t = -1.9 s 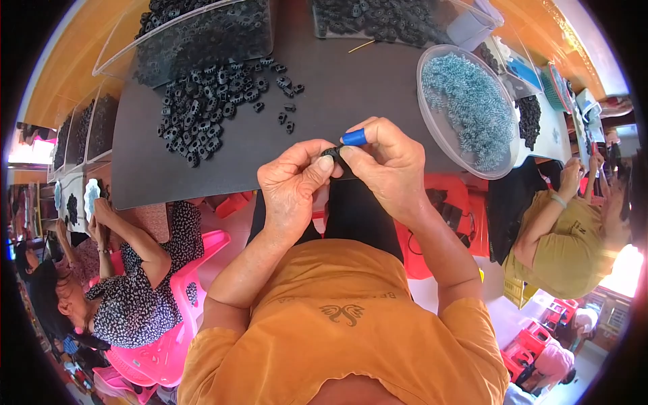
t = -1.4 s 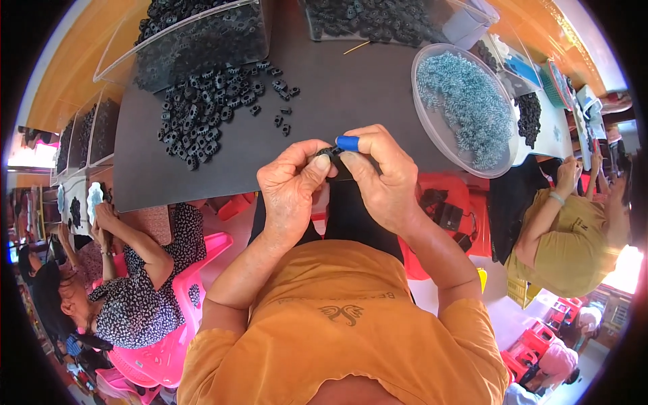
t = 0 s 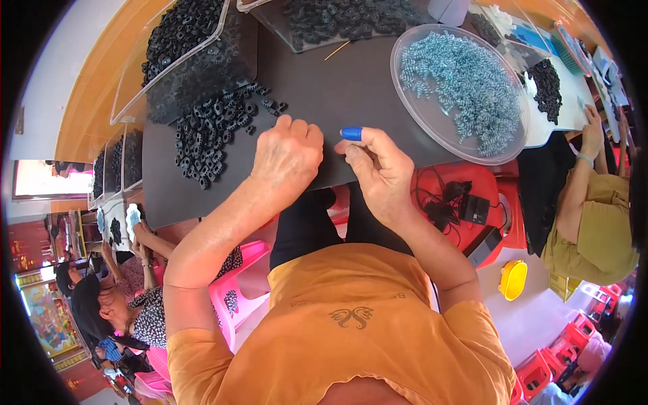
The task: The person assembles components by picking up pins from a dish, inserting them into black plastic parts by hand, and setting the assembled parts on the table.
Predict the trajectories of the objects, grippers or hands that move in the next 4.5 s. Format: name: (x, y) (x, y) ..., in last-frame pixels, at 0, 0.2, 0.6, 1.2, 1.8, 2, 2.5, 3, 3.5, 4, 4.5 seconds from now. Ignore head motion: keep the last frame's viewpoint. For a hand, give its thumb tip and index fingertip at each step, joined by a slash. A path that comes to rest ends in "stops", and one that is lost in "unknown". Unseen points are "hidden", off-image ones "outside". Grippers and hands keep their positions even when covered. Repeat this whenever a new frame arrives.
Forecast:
black oval plastic housing: hidden hidden hidden hidden hidden hidden (291, 132) (316, 145) (319, 158) (296, 171) (307, 164)
left hand: (306, 147)/(309, 143) (306, 153)/(306, 144) (311, 153)/(310, 144) outside (259, 110)/(270, 99) (260, 106)/(268, 93) (289, 132)/(298, 118) (306, 141)/(310, 132) (320, 164)/(323, 152) (299, 177)/(298, 164) (307, 169)/(306, 156)
right hand: (348, 150)/(349, 138) (347, 149)/(347, 138) (346, 153)/(347, 145) (346, 151)/(345, 143) (347, 152)/(344, 143) (347, 152)/(345, 143) (339, 148)/(336, 138) (329, 154)/(331, 140) (335, 155)/(332, 145) (334, 137)/(332, 128) (437, 102)/(443, 97)

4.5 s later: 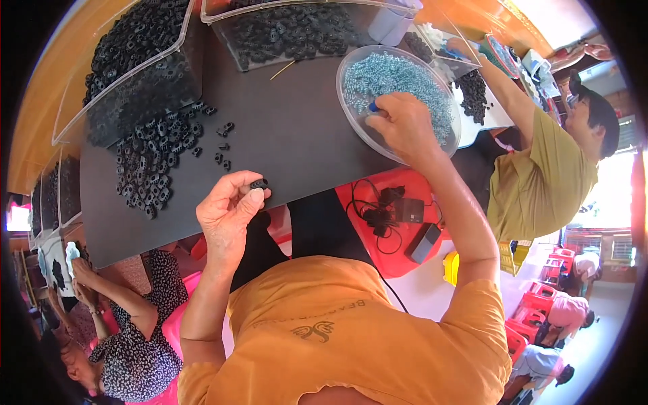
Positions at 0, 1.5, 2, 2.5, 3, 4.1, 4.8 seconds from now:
black oval plastic housing: (259, 184) (269, 197) (251, 199) (233, 196) (232, 190) (257, 173) (266, 187)
small black plastic insert: (229, 127) (229, 127) (229, 127) (244, 134) (261, 142) (265, 163) (276, 183)
left hand: (261, 189)/(257, 176) (269, 200)/(269, 186) (251, 203)/(250, 191) (234, 199)/(232, 187) (233, 192)/(234, 183) (256, 175)/(258, 166) (266, 189)/(266, 178)
right hand: (376, 116)/(382, 112) (291, 195)/(291, 186) (271, 193)/(265, 188) (240, 126)/(233, 119) (260, 140)/(260, 139) (276, 159)/(275, 152) (284, 183)/(279, 174)

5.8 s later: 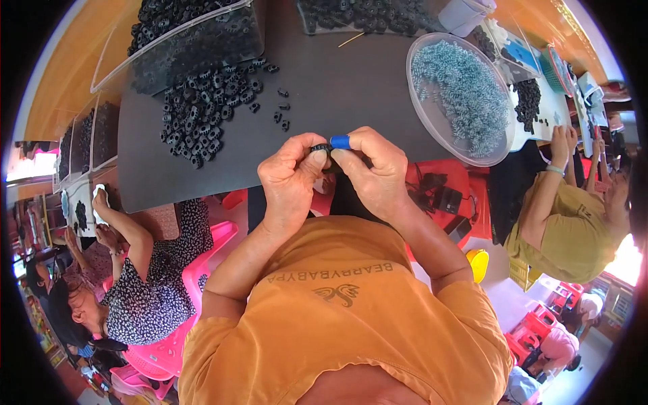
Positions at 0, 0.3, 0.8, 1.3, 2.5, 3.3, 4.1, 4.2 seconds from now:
black oval plastic housing: (320, 148) (320, 122) hidden hidden hidden hidden hidden hidden
left hand: (325, 149)/(325, 142) (311, 126)/(315, 115) (332, 145)/(332, 137) (338, 142)/(335, 140) (276, 101)/(290, 89) (256, 88)/(256, 75) (263, 86)/(260, 74) (269, 87)/(264, 75)
right hand: (344, 149)/(342, 142) (356, 131)/(351, 116) (358, 133)/(358, 125) (377, 130)/(376, 122) (373, 135)/(372, 127) (378, 145)/(377, 137) (435, 99)/(439, 98) (435, 100)/(439, 98)

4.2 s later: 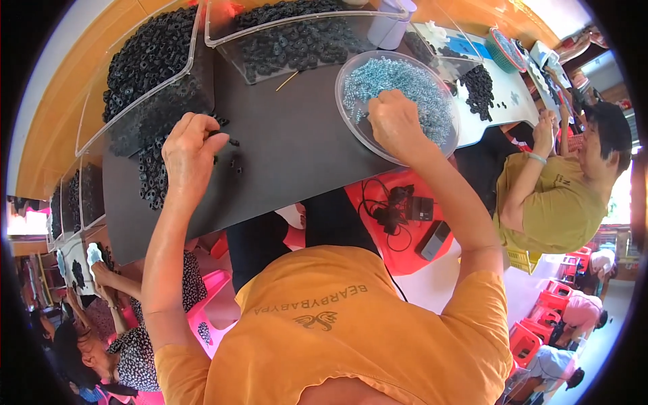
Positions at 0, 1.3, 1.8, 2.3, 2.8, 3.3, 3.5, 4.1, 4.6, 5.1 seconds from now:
black oval plastic housing: hidden (296, 164) (284, 181) (226, 198) (225, 197) (228, 195) (232, 191) (247, 180) (252, 186) (258, 185)
small black plastic insert: (239, 169) (239, 169) (239, 169) (239, 169) hidden hidden hidden (252, 173) (257, 176) (262, 180)
left hand: (220, 140)/(214, 130) (290, 164)/(292, 155) (283, 183)/(282, 172) (222, 201)/(224, 193) stops
right hand: (374, 117)/(377, 114) (315, 163)/(317, 155) (292, 174)/(298, 172) (251, 169)/(256, 160) (252, 175)/(248, 169) (265, 169)/(260, 161) (262, 168)/(260, 161) (259, 173)/(257, 169) (268, 180)/(259, 171) (273, 178)/(271, 172)

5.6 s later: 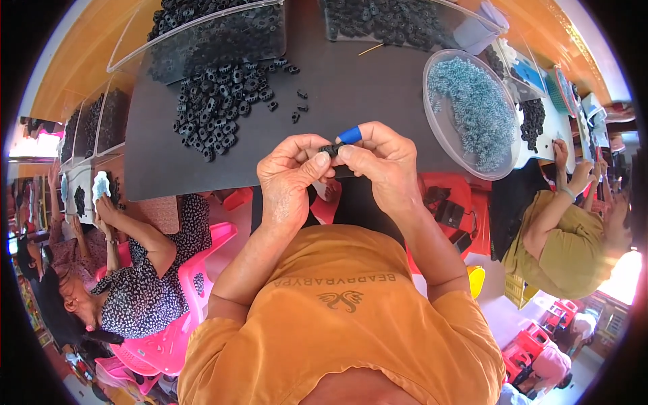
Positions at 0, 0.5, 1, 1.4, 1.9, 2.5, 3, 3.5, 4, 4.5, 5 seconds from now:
black oval plastic housing: (328, 150) (328, 155) (331, 158) (325, 159) (316, 132) hidden hidden hidden hidden hidden hidden
pile of black plastic parts: (216, 104) (216, 104) (216, 104) (216, 104) (216, 104) (216, 104) (216, 104) (216, 104) (227, 97) (211, 105) (220, 101)
left hand: (326, 153)/(325, 143) (327, 157)/(326, 146) (330, 159)/(330, 149) (329, 159)/(326, 152) (313, 137)/(316, 125) (330, 146)/(335, 130) (335, 106)/(339, 100) outside (207, 103)/(204, 83) (209, 134)/(168, 113) (244, 144)/(228, 118)
right hand: (345, 150)/(343, 143) (346, 154)/(347, 145) (350, 158)/(351, 153) (344, 157)/(345, 154) (361, 137)/(362, 126) (367, 141)/(366, 134) (364, 145)/(360, 139) (366, 143)/(363, 135) stops

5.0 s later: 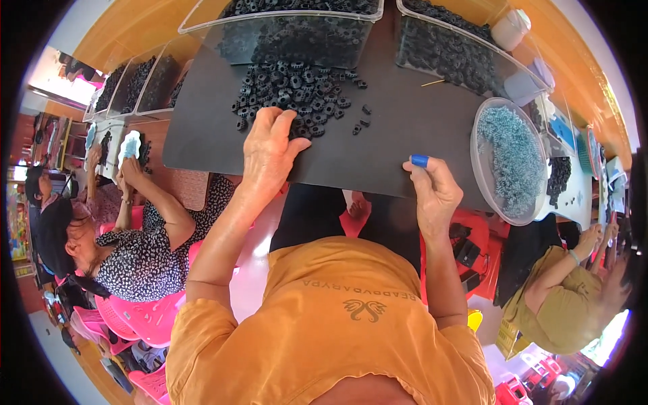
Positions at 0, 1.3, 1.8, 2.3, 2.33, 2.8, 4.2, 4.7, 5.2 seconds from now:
black oval plastic housing: hidden hidden (357, 156) (386, 168) (387, 166) (397, 165) (365, 165) (366, 164) (375, 164)
small black plastic insert: (367, 109) (367, 109) (367, 109) (367, 109) (367, 109) (367, 109) (367, 109) (377, 126) (388, 145)
left hand: (299, 141)/(292, 112) (288, 137)/(296, 121) (358, 159)/(357, 149) (387, 172)/(386, 162) (388, 170)/(388, 161) (397, 170)/(399, 154) (365, 168)/(365, 161) (366, 167)/(365, 161) (375, 166)/(374, 161)
right hand: (416, 167)/(415, 161) (399, 137)/(401, 133) (498, 158)/(498, 149) (488, 153)/(487, 144) (489, 153)/(488, 145) (458, 162)/(461, 151) (393, 136)/(393, 128) (374, 106)/(380, 106) (393, 142)/(386, 137)

